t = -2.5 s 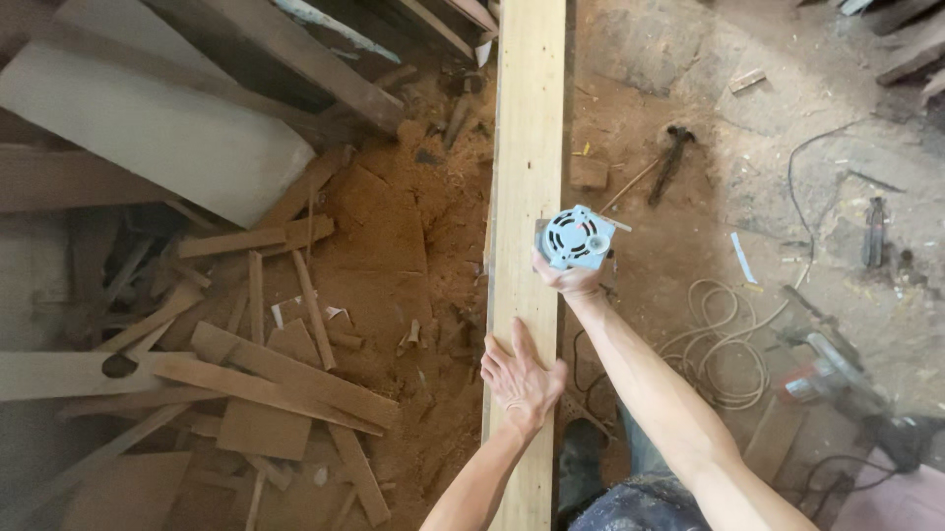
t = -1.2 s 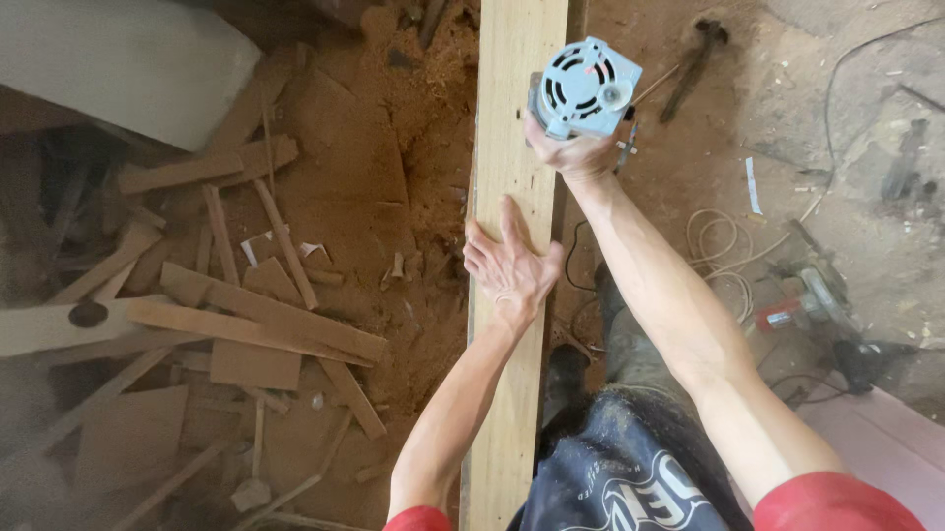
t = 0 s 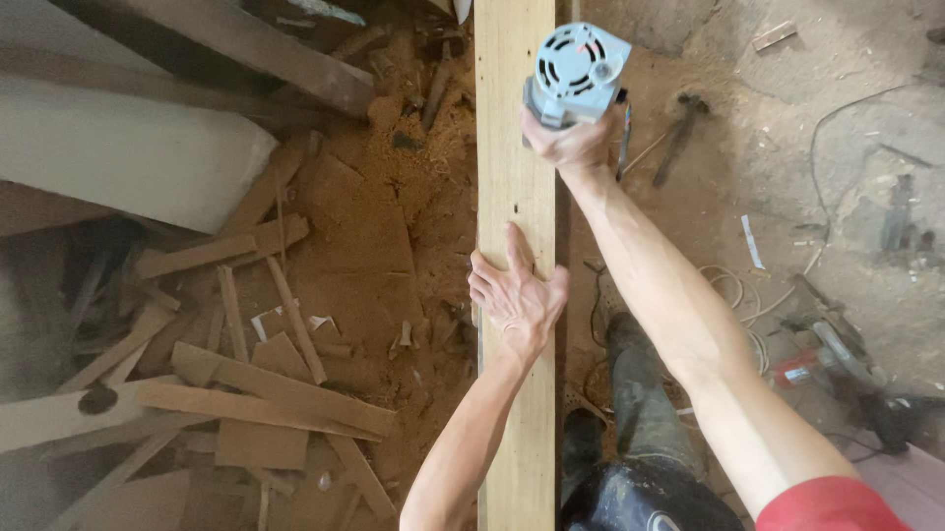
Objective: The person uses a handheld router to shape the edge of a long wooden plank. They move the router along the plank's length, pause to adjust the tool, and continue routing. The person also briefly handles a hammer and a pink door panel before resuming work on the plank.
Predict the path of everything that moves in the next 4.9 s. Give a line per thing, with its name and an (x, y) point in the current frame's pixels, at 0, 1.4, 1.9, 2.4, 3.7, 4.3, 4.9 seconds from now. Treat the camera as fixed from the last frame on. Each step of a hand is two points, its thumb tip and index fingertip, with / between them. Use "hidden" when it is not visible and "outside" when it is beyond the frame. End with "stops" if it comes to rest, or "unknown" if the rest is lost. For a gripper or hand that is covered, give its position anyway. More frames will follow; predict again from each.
silver-blue trim router motor: (577, 71) outside (700, 41) (750, 146) (763, 118) (761, 125) (836, 180)
clear router base with black grip: (543, 121) (555, 4) (684, 109) (718, 220) (703, 194) (704, 205) (766, 241)
long wooden plank: (517, 221) (517, 221) (517, 221) (517, 221) (504, 283) (519, 268) (528, 271)
left hand: (553, 274)/(503, 223) (547, 282)/(500, 231) (570, 316)/(518, 282) (795, 115)/(785, 81) (544, 349)/(489, 280) (550, 350)/(494, 282) (557, 335)/(505, 301)
right hand: (528, 106)/(568, 65) outside (658, 95)/(684, 47) (694, 206)/(702, 156) (708, 170)/(750, 115) (702, 181)/(716, 146) (798, 205)/(779, 191)

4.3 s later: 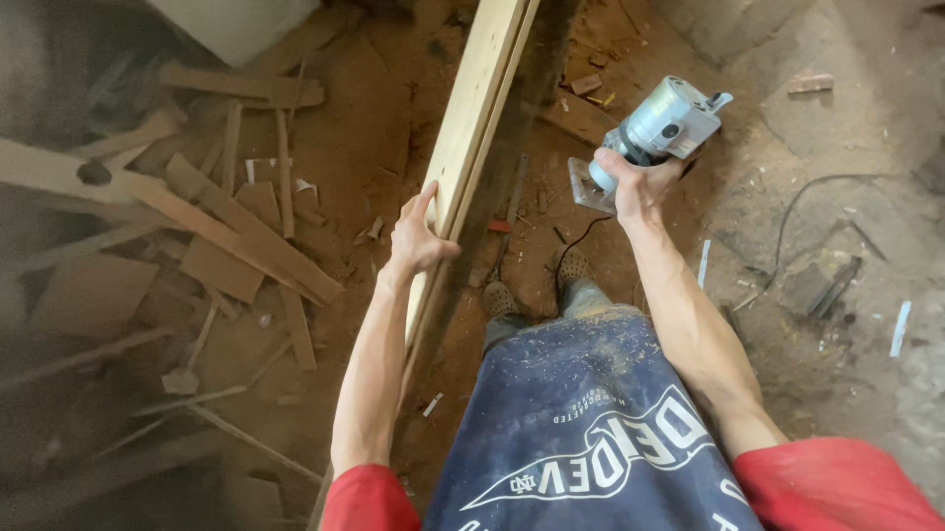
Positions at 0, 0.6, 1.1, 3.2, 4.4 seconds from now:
silver-blue trim router motor: (664, 124) (707, 194) (583, 335) (515, 498) (620, 475)
clear router base with black grip: (602, 174) (640, 223) (560, 368) (537, 476) (639, 469)
long wooden plank: (455, 177) (458, 180) (447, 212) (447, 212) hidden
black router power cord: (576, 239) (576, 239) hidden outside (665, 484)
left hand: (454, 252)/(432, 181) (467, 245)/(434, 199) (500, 320)/(522, 285) (531, 502)/(531, 460) (618, 473)/(607, 439)
right hand: (604, 152)/(631, 130) (666, 199)/(667, 188) (593, 333)/(572, 314) outside (611, 470)/(621, 468)

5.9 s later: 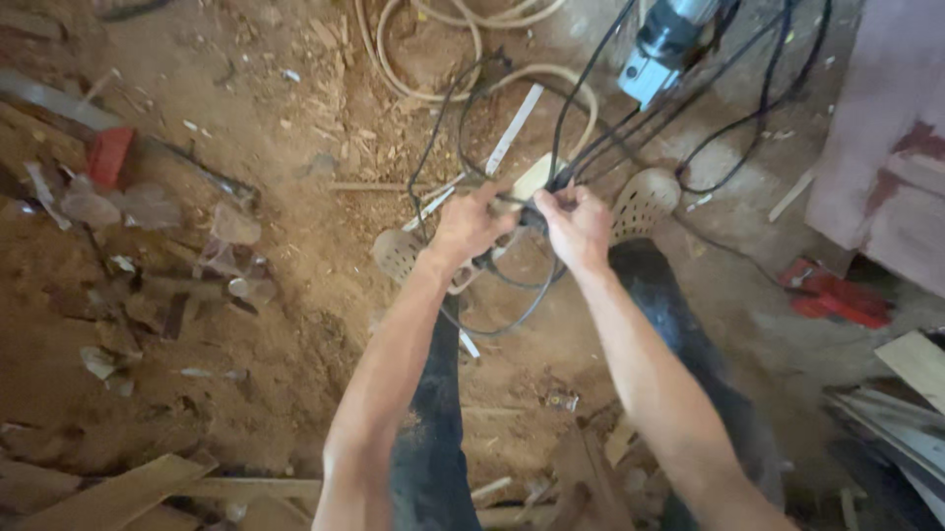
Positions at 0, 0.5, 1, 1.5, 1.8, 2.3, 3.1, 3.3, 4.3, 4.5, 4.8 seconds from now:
silver-blue trim router motor: (661, 47) (661, 47) (661, 47) (661, 47) (661, 47) (666, 26) outside outside outside outside outside
clear router base with black grip: (682, 15) (682, 15) (682, 15) (682, 15) (682, 15) outside outside outside outside outside outside
cream power strip: (520, 195) (500, 193) (488, 190) (489, 190) (481, 195) (452, 119) stops
black router power cord: (569, 174) (563, 169) (573, 160) (590, 147) (573, 164) (557, 148) (557, 148) (578, 196) outside outside outside
left hand: (515, 215)/(505, 185) (515, 217)/(516, 166) (530, 210)/(549, 141) (539, 201)/(556, 127) (515, 206)/(511, 137) (424, 174)/(372, 124) outside outside outside outside outside
right hand: (545, 194)/(561, 199) (558, 183)/(556, 182) (579, 163)/(583, 162) (596, 149)/(596, 172) (576, 181)/(580, 192) (632, 54)/(695, 50) outside outside outside outside outside

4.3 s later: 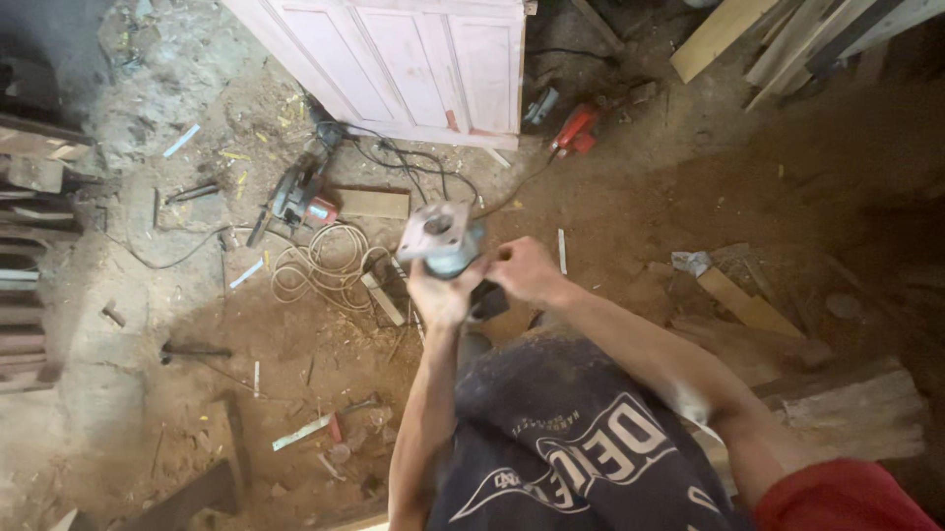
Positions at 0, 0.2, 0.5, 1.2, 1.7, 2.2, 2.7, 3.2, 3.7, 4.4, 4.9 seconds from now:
silver-blue trim router motor: (465, 270) (500, 243) (519, 249) (434, 291) (438, 315) (437, 308) (531, 250) (688, 148) (626, 119) (614, 107) (596, 114)
clear router base with black grip: (442, 239) (484, 208) (501, 206) (412, 265) (420, 291) (416, 277) (532, 215) (697, 103) (594, 65) (616, 34) (599, 54)
black router power cord: (495, 263) (535, 243) (558, 251) (489, 287) (495, 292) (498, 293) hidden hidden hidden hidden hidden
left hand: (481, 258)/(442, 237) (520, 233)/(486, 212) (543, 234)/(513, 200) (459, 285)/(433, 252) (467, 309)/(442, 276) (461, 296)/(448, 258) (550, 251)/(547, 211) (706, 149)/(668, 119) (618, 71)/(584, 65) (623, 95)/(548, 73) (615, 122)/(534, 75)
right hand: (487, 271)/(491, 273) (538, 259)/(530, 260) (561, 275)/(559, 282) (468, 294)/(470, 285) (475, 307)/(480, 304) (486, 295)/(488, 308) (555, 249)/(549, 258) (667, 178)/(667, 152) (682, 107)/(675, 76) (613, 98)/(580, 76) (622, 106)/(597, 93)

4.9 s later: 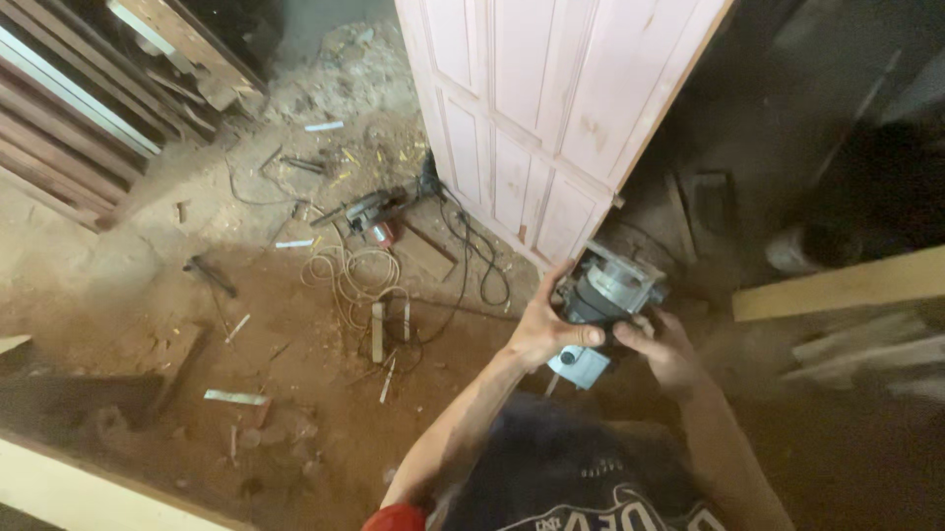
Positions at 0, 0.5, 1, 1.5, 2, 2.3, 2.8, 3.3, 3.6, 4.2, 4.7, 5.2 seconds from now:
silver-blue trim router motor: (592, 324) (587, 340) (592, 342) (567, 333) (569, 355) (562, 355) (637, 299) (759, 318) (906, 411) (738, 334) (870, 285) outside
clear router base with black grip: (611, 288) (602, 305) (608, 306) (575, 296) (560, 303) (556, 294) (513, 350) (470, 277) (398, 221) (640, 429) (565, 316) (679, 246)
black router power cord: hidden (545, 331) (549, 324) (696, 331) hidden hidden hidden (599, 361) stops
left hand: (600, 341)/(571, 264) (594, 361)/(570, 278) (604, 359)/(561, 277) (583, 345)/(565, 307) (575, 328)/(565, 290) (569, 301)/(562, 268) (505, 322)/(524, 315) (437, 265)/(453, 265) (391, 215)/(389, 199) (625, 393)/(681, 393) (548, 296)/(570, 287) (679, 234)/(685, 233)
right hand: (622, 328)/(613, 305) (639, 326)/(620, 306) (610, 349)/(614, 334) (675, 328)/(658, 330) (558, 390)/(576, 339) (554, 404)/(568, 358) (635, 330)/(610, 307) (837, 375)/(712, 317) outside/(871, 396) (783, 354)/(708, 320) (888, 300)/(838, 262) outside/(943, 236)

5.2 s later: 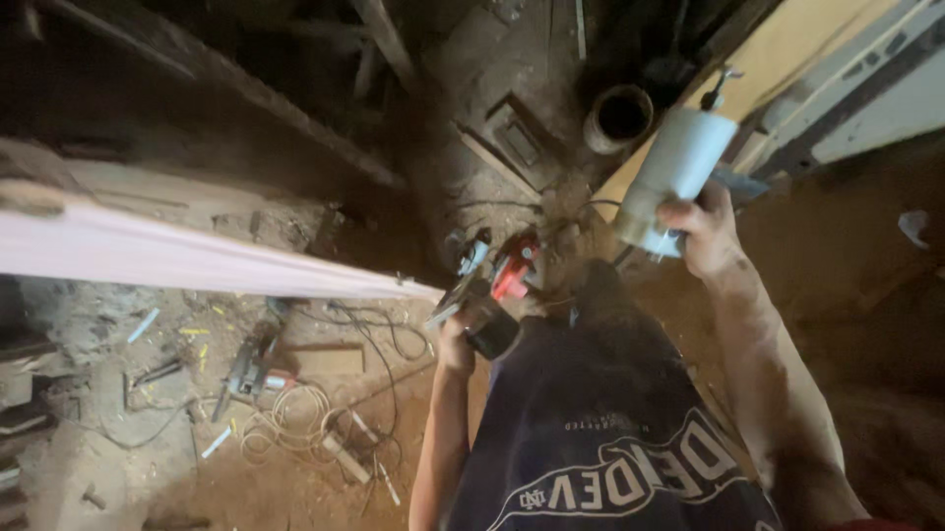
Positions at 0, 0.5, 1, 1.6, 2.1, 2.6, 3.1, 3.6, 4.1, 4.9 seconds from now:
silver-blue trim router motor: (675, 177) outside outside outside outside outside hidden hidden hidden hidden
clear router base with black grip: (477, 316) (479, 160) outside outside outside outside (495, 133) (539, 225) (536, 238) (527, 220)
light blue router motor: (472, 255) (472, 255) (472, 255) (472, 255) (472, 255) (472, 255) (472, 255) (472, 255) (473, 249) (510, 158)
left hand: (466, 313)/(476, 292) (469, 151)/(474, 137) outside outside outside outside (490, 116)/(494, 124) (527, 218)/(529, 222) (525, 232)/(529, 235) (523, 204)/(515, 215)
right hand: (671, 210)/(657, 193) (556, 14)/outside outside outside outside outside (473, 68)/(460, 70) (506, 205)/(497, 201) (495, 242)/(469, 229) (504, 139)/(519, 131)

